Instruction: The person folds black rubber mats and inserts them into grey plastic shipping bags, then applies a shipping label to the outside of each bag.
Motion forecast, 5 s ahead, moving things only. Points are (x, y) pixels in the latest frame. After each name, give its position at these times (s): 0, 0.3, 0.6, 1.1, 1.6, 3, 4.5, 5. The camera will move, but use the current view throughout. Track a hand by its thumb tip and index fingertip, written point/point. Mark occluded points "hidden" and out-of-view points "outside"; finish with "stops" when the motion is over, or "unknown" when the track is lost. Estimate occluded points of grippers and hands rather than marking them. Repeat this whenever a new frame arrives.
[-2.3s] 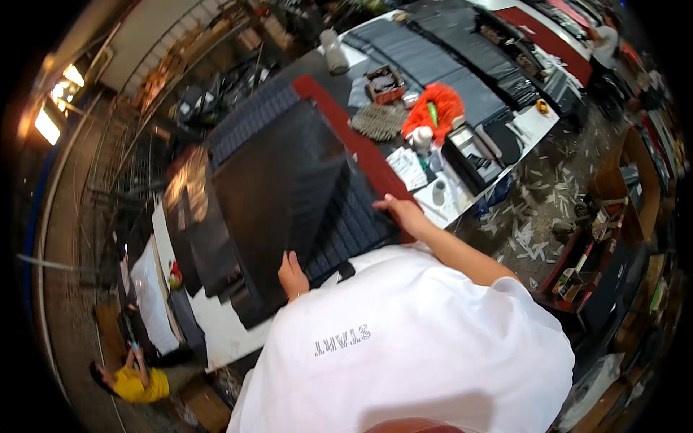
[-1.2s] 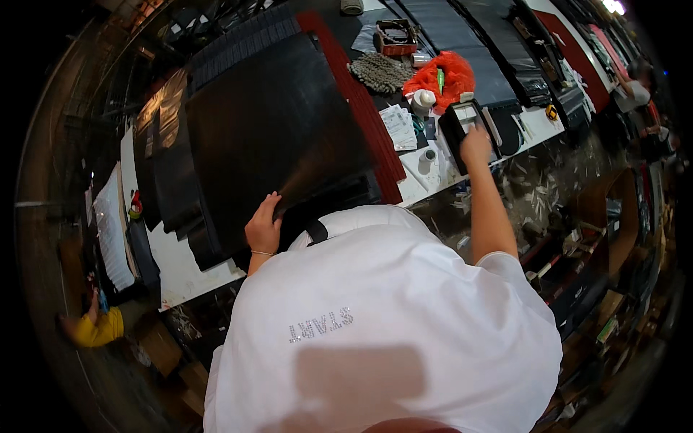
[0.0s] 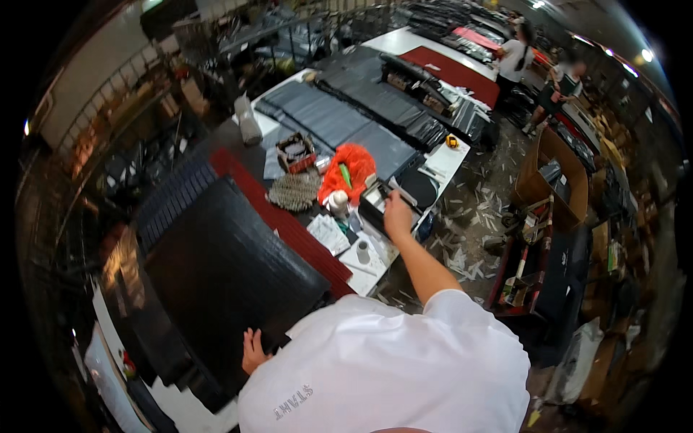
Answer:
black rubber mat: (230, 276) (230, 276) (227, 272) (226, 331) (246, 315) (252, 313) (250, 326) (225, 342)
small dark packet: hidden (261, 246) (220, 286) hidden hidden hidden hidden hidden
left hand: (268, 355)/(257, 331) (264, 347)/(257, 326) (254, 334)/(250, 322) (229, 343)/(210, 322) (283, 351)/(257, 323) (190, 365)/(190, 354) (285, 351)/(265, 333) (262, 335)/(250, 328)
right hand: (385, 200)/(389, 196) (275, 254)/(265, 242) (280, 315)/(271, 304) (245, 285)/(236, 271) (260, 267)/(253, 256) (296, 281)/(318, 275) (244, 280)/(233, 252) (271, 322)/(241, 300)

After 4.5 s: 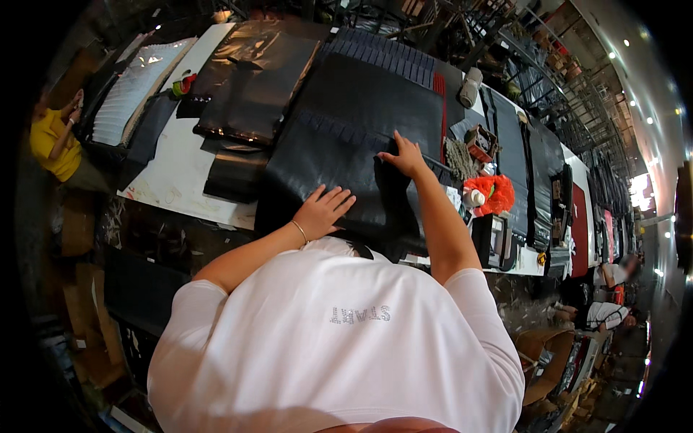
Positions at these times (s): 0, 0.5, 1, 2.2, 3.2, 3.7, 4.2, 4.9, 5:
black rubber mat: (346, 182) (330, 166) (387, 161) (410, 155) (369, 196) (379, 159) (350, 181) hidden hidden
grey plastic shipping bag: (260, 87) (260, 87) (254, 98) (306, 62) (349, 111) (390, 79) (362, 97) (361, 149) (368, 133)
left hand: (341, 227)/(353, 199) (358, 197)/(354, 183) (237, 132)/(241, 126) (309, 39)/(316, 9) (416, 174)/(428, 171) (323, 111)/(324, 105) (306, 147)/(303, 149) (283, 215)/(286, 214) (305, 158)/(312, 158)
right hand: (380, 155)/(395, 132) (378, 199)/(386, 161) (413, 202)/(434, 192) (426, 198)/(447, 194) (408, 214)/(425, 196) (421, 145)/(443, 143) (413, 164)/(426, 160) (401, 244)/(397, 238) (393, 210)/(389, 206)

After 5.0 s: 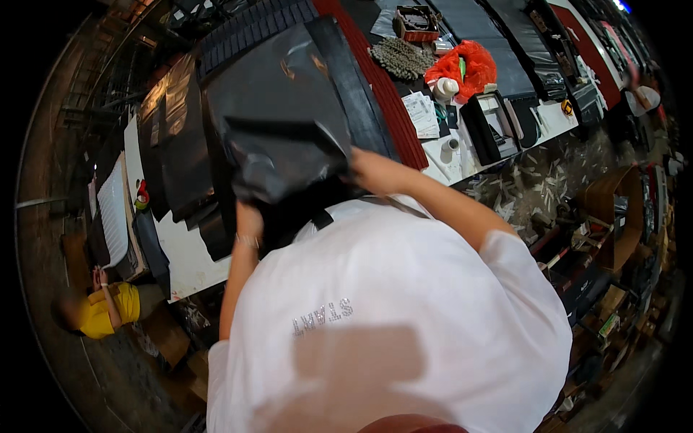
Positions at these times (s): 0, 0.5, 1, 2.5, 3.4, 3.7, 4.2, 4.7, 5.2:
grey plastic shipping bag: (279, 119) (298, 125) (302, 129) (294, 126) (288, 105) (291, 107) (295, 106) (274, 110) (274, 110)
white shipping label: (421, 115) (421, 115) (421, 115) (421, 115) (421, 115) (421, 115) (424, 117) (390, 96) (294, 125)
left hand: (249, 186)/(257, 177) (271, 225)/(277, 228) (290, 242)/(288, 233) (271, 219)/(283, 197) (255, 179)/(233, 171) (296, 194)/(294, 169) (291, 190)/(290, 166) (306, 155)/(316, 131) (313, 162)/(295, 118)
right hand: (351, 175)/(347, 172) (400, 162)/(404, 164) (292, 221)/(286, 213) (411, 146)/(375, 145) (332, 178)/(307, 155) (384, 143)/(374, 115) (429, 139)/(427, 131) (404, 113)/(402, 107) (345, 147)/(343, 143)

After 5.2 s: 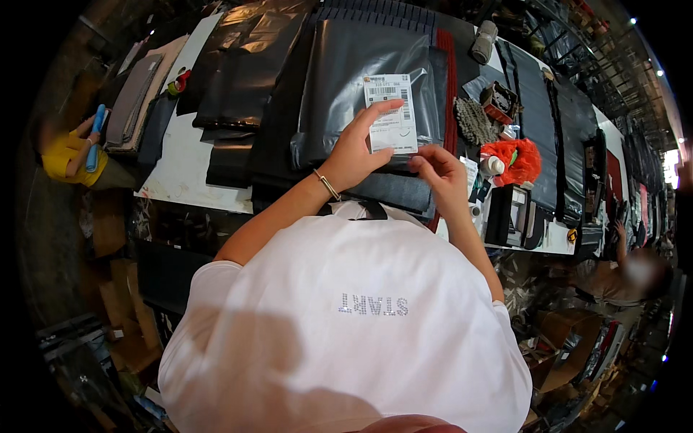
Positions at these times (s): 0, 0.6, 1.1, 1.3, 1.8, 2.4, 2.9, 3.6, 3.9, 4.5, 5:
grey plastic shipping bag: (363, 92) (363, 92) (363, 92) (363, 92) (371, 92) (431, 71) hidden hidden hidden hidden hidden
white shipping label: (391, 114) (390, 127) (367, 137) (323, 80) (357, 124) (401, 132) hidden hidden hidden hidden hidden
white label backing paper: hidden hidden (408, 162) (455, 226) (454, 223) hidden hidden (456, 230) stops
small dark packet: hidden hidden hidden hidden hidden hidden hidden hidden hidden (521, 223) (495, 166)
left hand: (388, 152)/(403, 108) (384, 139)/(391, 119) (344, 115)/(349, 117) (315, 99)/(316, 85) (349, 103)/(325, 76) (420, 77)/(411, 55) (430, 144)/(451, 122) (334, 204)/(345, 159) (333, 177)/(342, 163) (331, 191)/(342, 160) (322, 181)/(347, 157)
right hand: (417, 158)/(416, 154) (415, 153)/(416, 153) (432, 182)/(439, 181) (459, 222)/(465, 221) (451, 192)/(454, 192) (417, 138)/(470, 97) unknown

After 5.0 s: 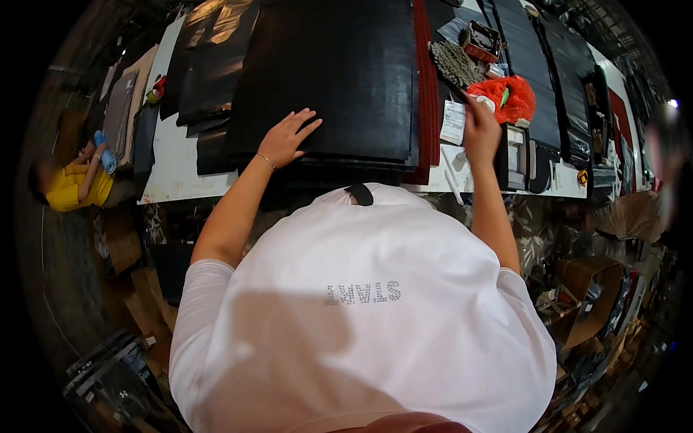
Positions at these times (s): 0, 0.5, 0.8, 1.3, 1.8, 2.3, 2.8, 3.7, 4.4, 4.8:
black rubber mat: (330, 81) (322, 78) (318, 80) (330, 99) (324, 106) (339, 94) (368, 96) (365, 81) (319, 118) (333, 113)
grey plastic shipping bag: (214, 63) (214, 63) (214, 63) (214, 63) (214, 63) (214, 63) (226, 58) (227, 61) (266, 41) (284, 38)
small dark packet: (460, 94) (312, 59) (312, 59) hidden hidden hidden hidden hidden hidden hidden
left hand: (303, 148)/(322, 119) (304, 140)/(311, 121) (289, 131)/(291, 120) (326, 141)/(329, 102) (332, 136)/(333, 105) (288, 66)/(290, 51) (234, 108)/(234, 103) (262, 60)/(264, 36) (258, 59)/(268, 52) (247, 72)/(264, 57)
right hand: (463, 111)/(467, 96) (352, 155)/(342, 122) (358, 127)/(353, 112) (368, 60)/(366, 48) (351, 87)/(367, 55) (385, 111)/(402, 89) (405, 138)/(432, 122) (404, 118)/(431, 117) (402, 167)/(423, 141) (402, 160)/(428, 146)

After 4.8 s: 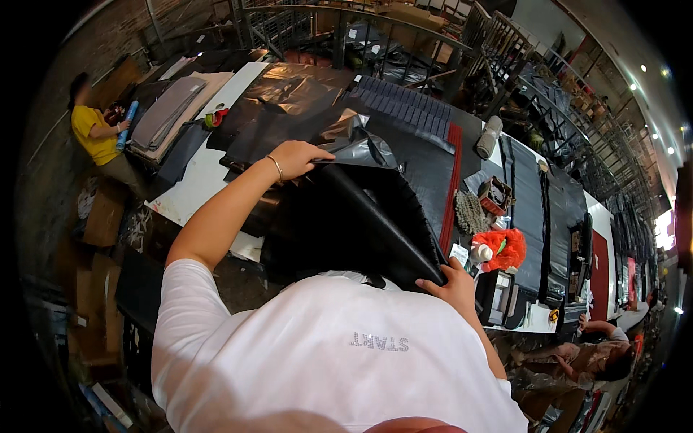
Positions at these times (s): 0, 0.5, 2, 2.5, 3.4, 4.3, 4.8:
black rubber mat: (363, 227) (377, 245) (370, 227) (386, 237) (368, 198) (379, 213) hidden
grey plastic shipping bag: (352, 146) (356, 150) (330, 145) (369, 149) (377, 125) (386, 130) (385, 191)
left hand: (317, 162)/(335, 156) (397, 211)/(426, 208) (343, 170)/(332, 167) (362, 201)/(373, 188) (339, 165)/(337, 167) (339, 173)/(340, 173) (310, 273)/(305, 275)
right hand: (418, 284)/(438, 278) (415, 282)/(437, 275) (414, 276)/(435, 274) (419, 275)/(437, 280) (411, 199)/(424, 206) (440, 182)/(441, 184) (425, 301)/(428, 301)

